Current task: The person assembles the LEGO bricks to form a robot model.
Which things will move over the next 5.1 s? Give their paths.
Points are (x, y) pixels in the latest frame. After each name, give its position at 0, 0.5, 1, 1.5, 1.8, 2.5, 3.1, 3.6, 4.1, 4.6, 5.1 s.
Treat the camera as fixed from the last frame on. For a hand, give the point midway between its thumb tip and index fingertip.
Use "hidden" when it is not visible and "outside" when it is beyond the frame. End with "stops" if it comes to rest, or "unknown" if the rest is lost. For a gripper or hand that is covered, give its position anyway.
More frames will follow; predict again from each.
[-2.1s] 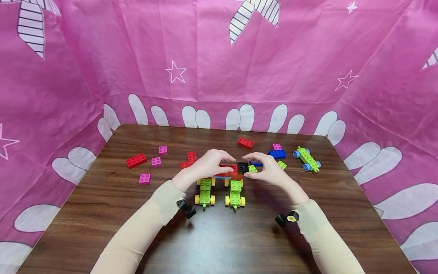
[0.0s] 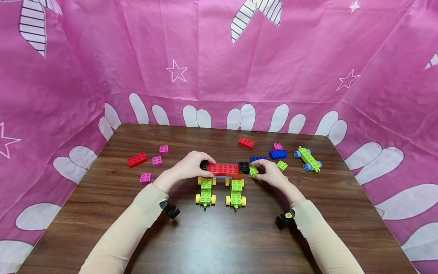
small lime green square brick: (253, 171) (254, 173) (254, 174) (254, 165) (254, 156) (235, 150) (221, 158) (219, 163) stops
right hand: (257, 171) (257, 173) (257, 174) (258, 166) (258, 157) (239, 151) (223, 159) (221, 164) stops

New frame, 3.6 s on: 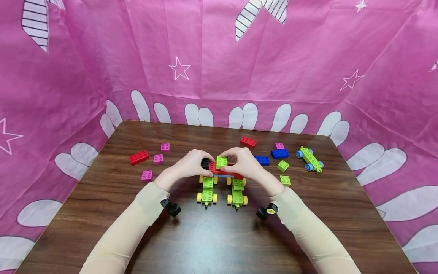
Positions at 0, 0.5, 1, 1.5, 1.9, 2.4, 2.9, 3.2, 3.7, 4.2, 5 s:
left hand: (218, 170) (218, 170) (218, 170) (218, 170) (218, 170) (218, 170) (218, 170) (218, 170) (218, 170) (218, 170) (224, 164)
right hand: (224, 164) (223, 166) (223, 166) (222, 166) (221, 167) (222, 166) (222, 167) (222, 167) (222, 167) (222, 167) (244, 150)

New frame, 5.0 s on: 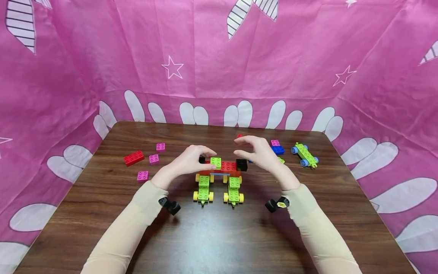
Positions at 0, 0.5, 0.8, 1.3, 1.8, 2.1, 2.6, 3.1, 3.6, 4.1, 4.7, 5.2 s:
small lime green square brick: (280, 177) (280, 177) (280, 177) (280, 177) (280, 177) (280, 177) (281, 176) (274, 174) (260, 159) (245, 149) (229, 159) (227, 162)
right hand: (239, 147) (267, 142) (277, 148) (283, 161) (284, 172) (283, 175) (284, 178) (278, 176) (263, 160) (247, 150) (231, 159) (227, 163)

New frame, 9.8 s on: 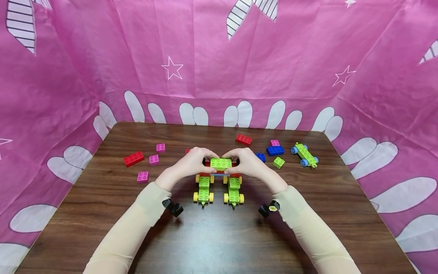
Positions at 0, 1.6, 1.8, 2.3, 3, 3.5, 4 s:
blue rectangular brick: (260, 158) (260, 158) (260, 158) (255, 158) (254, 157) (250, 148) (239, 145)
left hand: (222, 167) (217, 166) (217, 166) (217, 165) (217, 165) (218, 164) (218, 155)
right hand: (227, 166) (260, 154) (260, 156) (258, 158) (258, 157) (252, 148) (241, 145)

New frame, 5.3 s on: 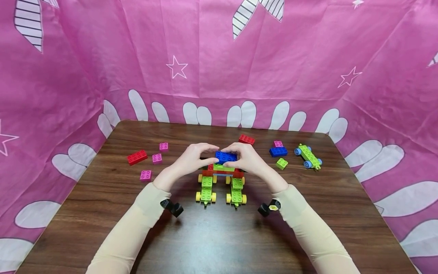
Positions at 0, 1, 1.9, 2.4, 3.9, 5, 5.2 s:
right hand: (226, 159) (233, 160) (235, 160) (235, 160) (235, 162) (237, 159) (245, 153)

